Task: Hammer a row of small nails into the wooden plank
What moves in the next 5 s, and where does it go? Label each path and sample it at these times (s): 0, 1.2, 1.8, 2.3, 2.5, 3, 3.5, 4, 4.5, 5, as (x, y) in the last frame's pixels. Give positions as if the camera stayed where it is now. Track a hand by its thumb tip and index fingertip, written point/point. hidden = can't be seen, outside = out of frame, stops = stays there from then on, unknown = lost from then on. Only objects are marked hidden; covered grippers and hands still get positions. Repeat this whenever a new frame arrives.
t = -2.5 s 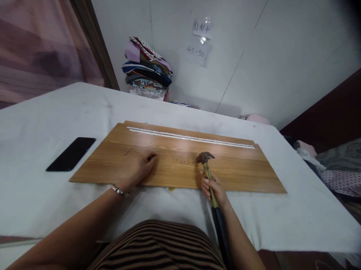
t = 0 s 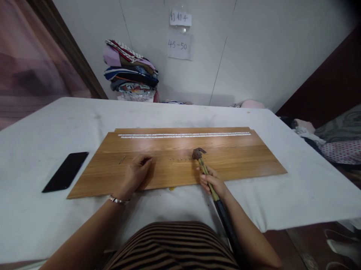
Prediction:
left hand: (151, 160)/(152, 159) (149, 159)/(150, 158) (139, 162)/(143, 161) (123, 160)/(123, 161) (125, 160)/(127, 163) (146, 164)/(146, 164) (163, 170)/(163, 175) stops

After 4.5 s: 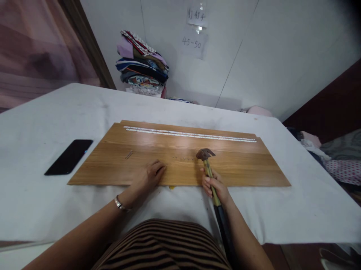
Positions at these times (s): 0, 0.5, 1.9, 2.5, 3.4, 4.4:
left hand: (165, 167)/(164, 172) (165, 167)/(165, 171) (165, 167)/(164, 171) (165, 168)/(164, 172) (134, 154)/(137, 155) (129, 150)/(130, 150)

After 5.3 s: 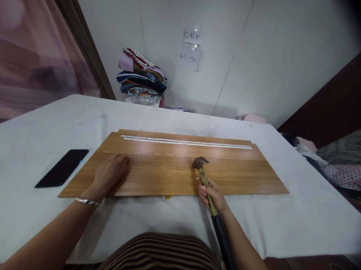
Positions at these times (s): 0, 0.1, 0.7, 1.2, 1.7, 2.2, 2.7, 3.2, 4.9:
small metal nail: hidden hidden (127, 159) (125, 162) (127, 161) (142, 164) hidden hidden hidden
left hand: (127, 159)/(127, 160) (126, 159)/(127, 159) (125, 158)/(125, 161) (123, 157)/(124, 156) (124, 156)/(127, 155) (142, 165)/(141, 166) (134, 162)/(134, 163) (142, 171)/(142, 172) unknown

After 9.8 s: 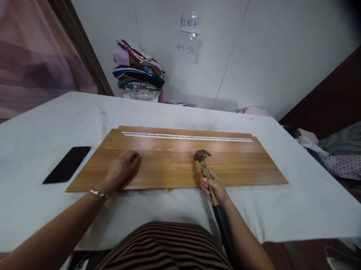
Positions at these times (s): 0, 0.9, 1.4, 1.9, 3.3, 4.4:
left hand: (139, 157)/(138, 158) (135, 155)/(135, 156) stops

